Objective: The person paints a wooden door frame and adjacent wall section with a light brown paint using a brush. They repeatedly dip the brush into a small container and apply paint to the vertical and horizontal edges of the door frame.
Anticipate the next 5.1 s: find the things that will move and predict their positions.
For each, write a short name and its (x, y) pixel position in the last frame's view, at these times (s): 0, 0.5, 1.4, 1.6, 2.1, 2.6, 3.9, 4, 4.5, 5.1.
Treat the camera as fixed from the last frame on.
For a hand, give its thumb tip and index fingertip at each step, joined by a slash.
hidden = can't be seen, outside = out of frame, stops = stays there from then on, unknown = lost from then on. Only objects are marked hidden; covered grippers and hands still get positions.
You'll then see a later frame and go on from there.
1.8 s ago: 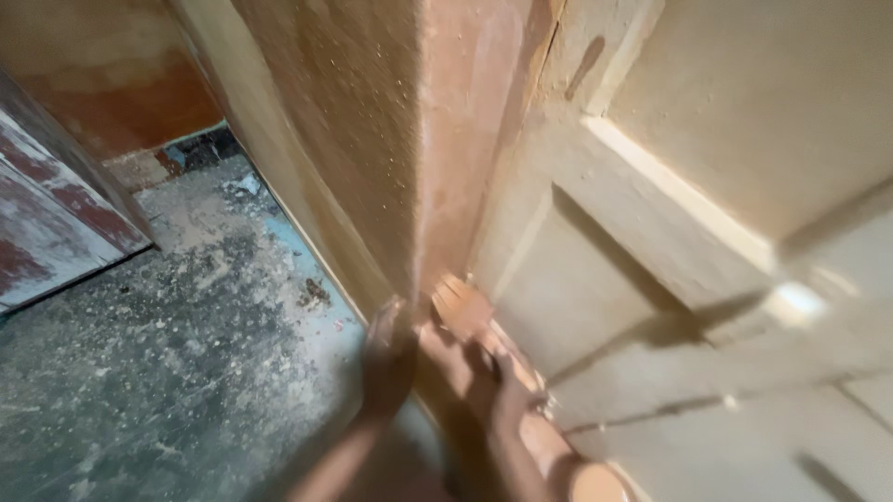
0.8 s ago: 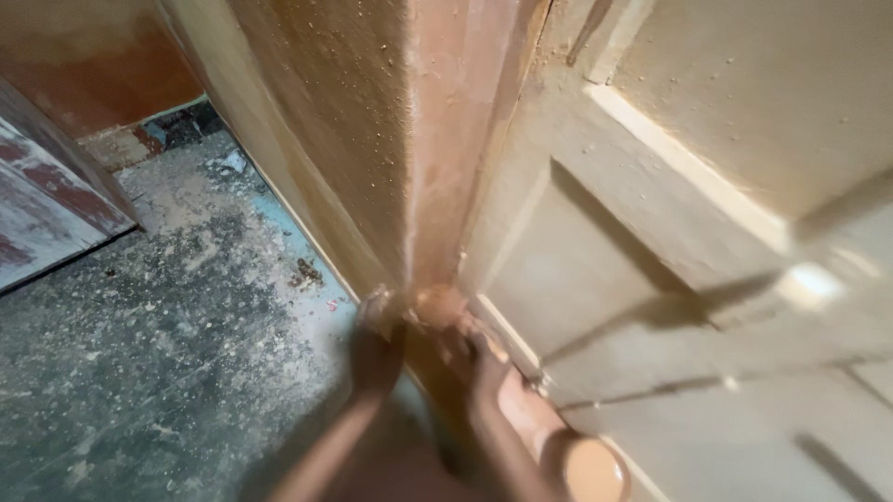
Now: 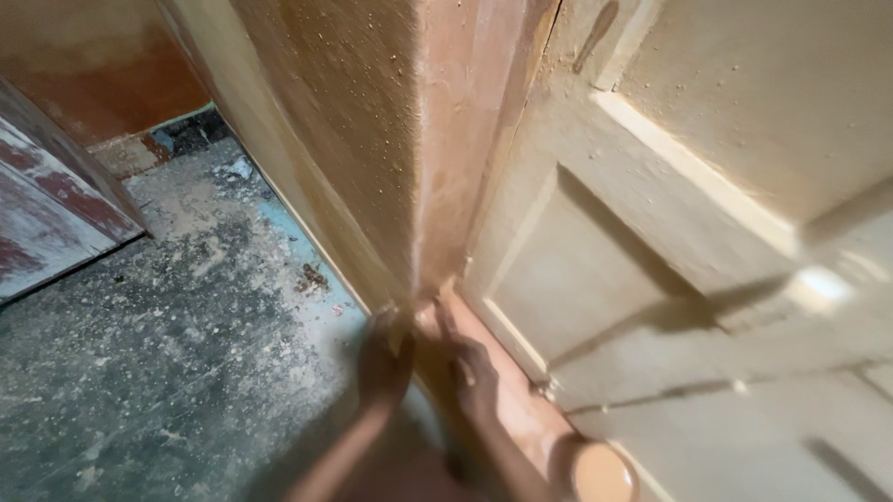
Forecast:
wide paintbrush with orange handle: (451, 332) (437, 331) (433, 337) (449, 320) (450, 348) (567, 437) (644, 486) (648, 490) outside outside
left hand: (403, 329)/(400, 307) (402, 331)/(392, 313) (390, 341)/(377, 317) (383, 337)/(369, 314) (365, 342)/(355, 318) (403, 360)/(404, 339) (479, 422)/(487, 400) (475, 420)/(480, 401) (464, 405)/(473, 391) (432, 406)/(442, 398)
right hand: (455, 353)/(450, 347) (444, 340)/(441, 333) (442, 345)/(437, 343) (452, 334)/(447, 331) (477, 367)/(475, 361) (595, 472)/(607, 462) (644, 493)/(646, 485) (655, 501)/(661, 495) outside outside

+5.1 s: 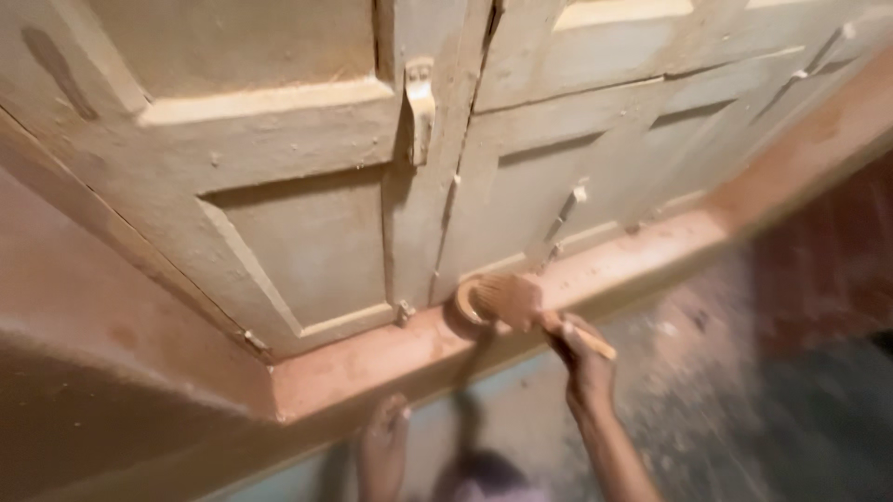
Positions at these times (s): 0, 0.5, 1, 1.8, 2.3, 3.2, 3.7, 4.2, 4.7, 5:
wide paintbrush with orange handle: (537, 314) (558, 336) (530, 346) (568, 315) (470, 245) (213, 276) (322, 271) (370, 268) (147, 316) (251, 301)
left hand: (404, 413)/(402, 401) (419, 400)/(415, 386) (436, 388)/(429, 375) (410, 337)/(394, 324) (237, 323)/(188, 286) (191, 309)/(137, 273) (186, 318)/(124, 271) (169, 331)/(122, 287) (123, 392)/(103, 349) (138, 399)/(91, 367)
right hand: (569, 329)/(562, 320) (595, 347)/(590, 341) (539, 375)/(537, 360) (572, 258)/(562, 250) (547, 275)/(530, 254) (320, 283)/(337, 241) (358, 304)/(383, 258) (376, 341)/(381, 334) (206, 398)/(192, 374) (264, 367)/(254, 363)

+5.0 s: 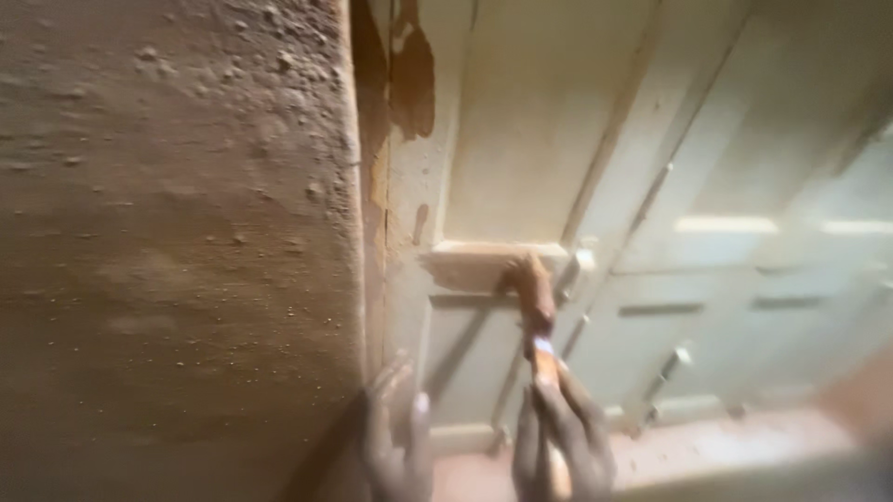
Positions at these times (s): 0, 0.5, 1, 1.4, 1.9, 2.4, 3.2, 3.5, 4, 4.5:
wide paintbrush with orange handle: (540, 337) (439, 326) (419, 335) (414, 331) (414, 333) (401, 391) (473, 364) (591, 349) (587, 367) (582, 365)
left hand: (417, 399)/(406, 369) (388, 421)/(386, 409) (396, 425)/(388, 401) (375, 437)/(361, 413) (372, 436)/(360, 413) (386, 430)/(380, 416) (455, 406)/(433, 378) (475, 407)/(467, 387) (512, 401)/(507, 381) (528, 393)/(520, 372)
right hand: (532, 380)/(543, 370) (455, 381)/(457, 368) (419, 402)/(425, 385) (429, 401)/(419, 386) (432, 382)/(422, 371) (421, 449)/(408, 434) (496, 428)/(495, 409) (596, 408)/(605, 393) (586, 425)/(592, 410) (603, 414)/(614, 390)

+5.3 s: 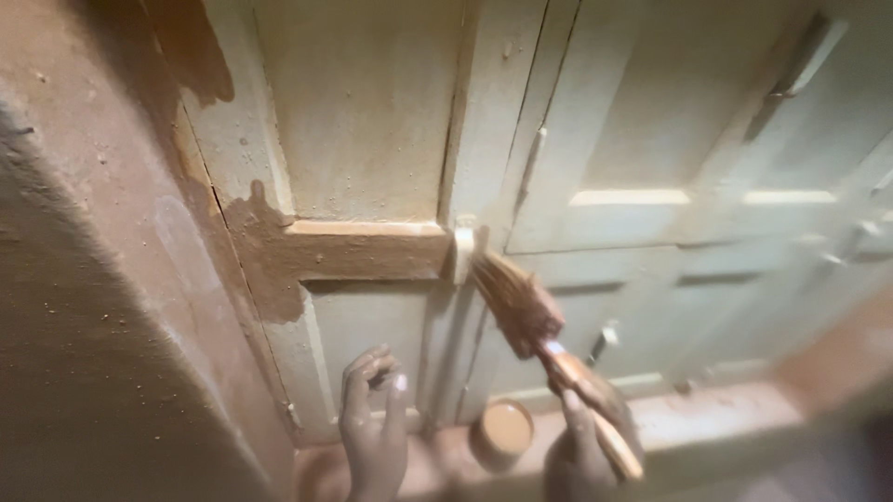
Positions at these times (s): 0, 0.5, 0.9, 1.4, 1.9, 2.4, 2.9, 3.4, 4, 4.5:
wide paintbrush with orange handle: (544, 340) (545, 340) (539, 354) (476, 389) (494, 359) (448, 380) (446, 371) (485, 363) (454, 422) (436, 400)
left hand: (397, 380)/(390, 361) (401, 381)/(391, 359) (394, 381)/(385, 355) (382, 386)/(374, 364) (378, 388)/(369, 366) (370, 389)/(358, 364) (375, 396)/(364, 372) (376, 392)/(376, 386) (380, 394)/(379, 384) (376, 398)/(370, 380)
right hand: (575, 399)/(581, 381) (580, 397)/(582, 380) (569, 408)/(571, 393) (488, 442)/(482, 410) (494, 417)/(497, 409) (449, 432)/(450, 421) (447, 430)/(446, 415) (493, 419)/(494, 406) (470, 462)/(459, 450) (449, 456)/(435, 439)

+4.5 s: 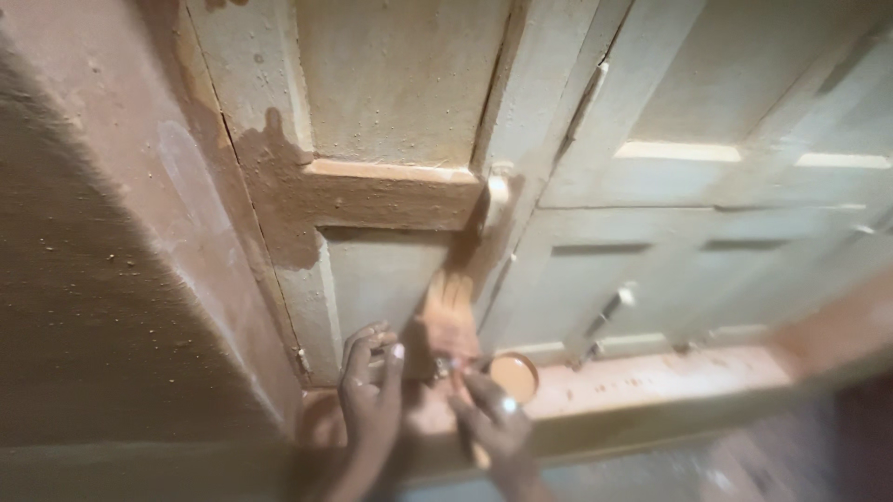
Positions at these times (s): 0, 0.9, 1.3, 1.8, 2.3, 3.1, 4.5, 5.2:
wide paintbrush with orange handle: (455, 353) (359, 333) (426, 323) (362, 322) (371, 312) (372, 330) (281, 329) (268, 349)
left hand: (393, 349)/(386, 331) (322, 366)/(311, 348) (323, 371)/(318, 357) (311, 371)/(302, 354) (314, 373)/(304, 351) (290, 381)/(279, 360) (256, 394)/(251, 369) (222, 407)/(219, 393)
right hand: (467, 408)/(454, 391) (382, 376)/(392, 349) (414, 382)/(413, 369) (368, 377)/(358, 368) (368, 381)/(360, 365) (379, 394)/(374, 382) (295, 384)/(283, 375) (288, 396)/(274, 390)

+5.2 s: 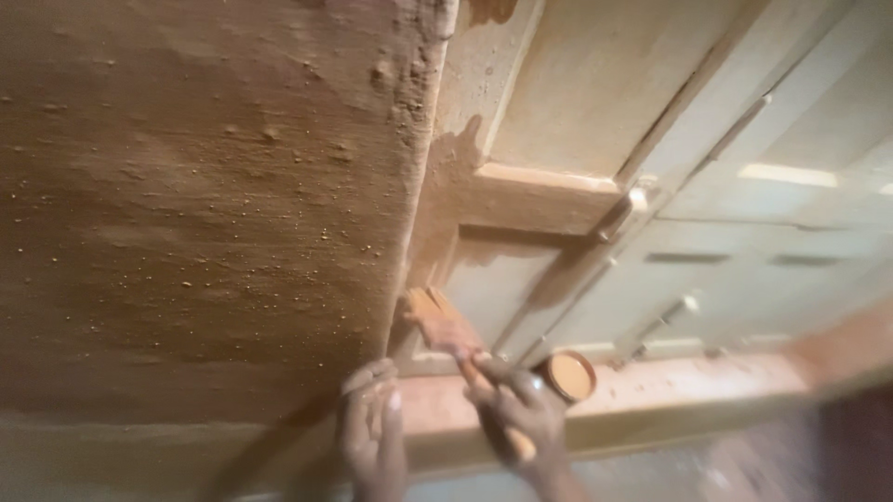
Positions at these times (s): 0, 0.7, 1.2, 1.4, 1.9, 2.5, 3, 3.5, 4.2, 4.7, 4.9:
wide paintbrush with orange handle: (458, 346) (435, 374) (474, 304) (441, 348) (466, 348) (437, 395) (450, 368) (432, 395) (419, 401) (472, 370) (435, 390)
left hand: (395, 398)/(393, 383) (395, 410)/(394, 400) (387, 418)/(387, 409) (389, 423)/(387, 409) (399, 425)/(400, 414) (401, 423)/(401, 409) (394, 427)/(390, 414) (399, 429)/(403, 419) (397, 434)/(401, 426) (408, 436)/(408, 428) (413, 438)/(413, 426)
right hand: (477, 393)/(472, 387) (456, 420)/(447, 414) (483, 372)/(488, 367) (435, 397)/(429, 387) (482, 396)/(477, 389) (453, 442)/(440, 424) (455, 428)/(453, 414) (445, 433)/(434, 417) (429, 449)/(419, 433) (478, 425)/(480, 419) (447, 440)/(436, 422)

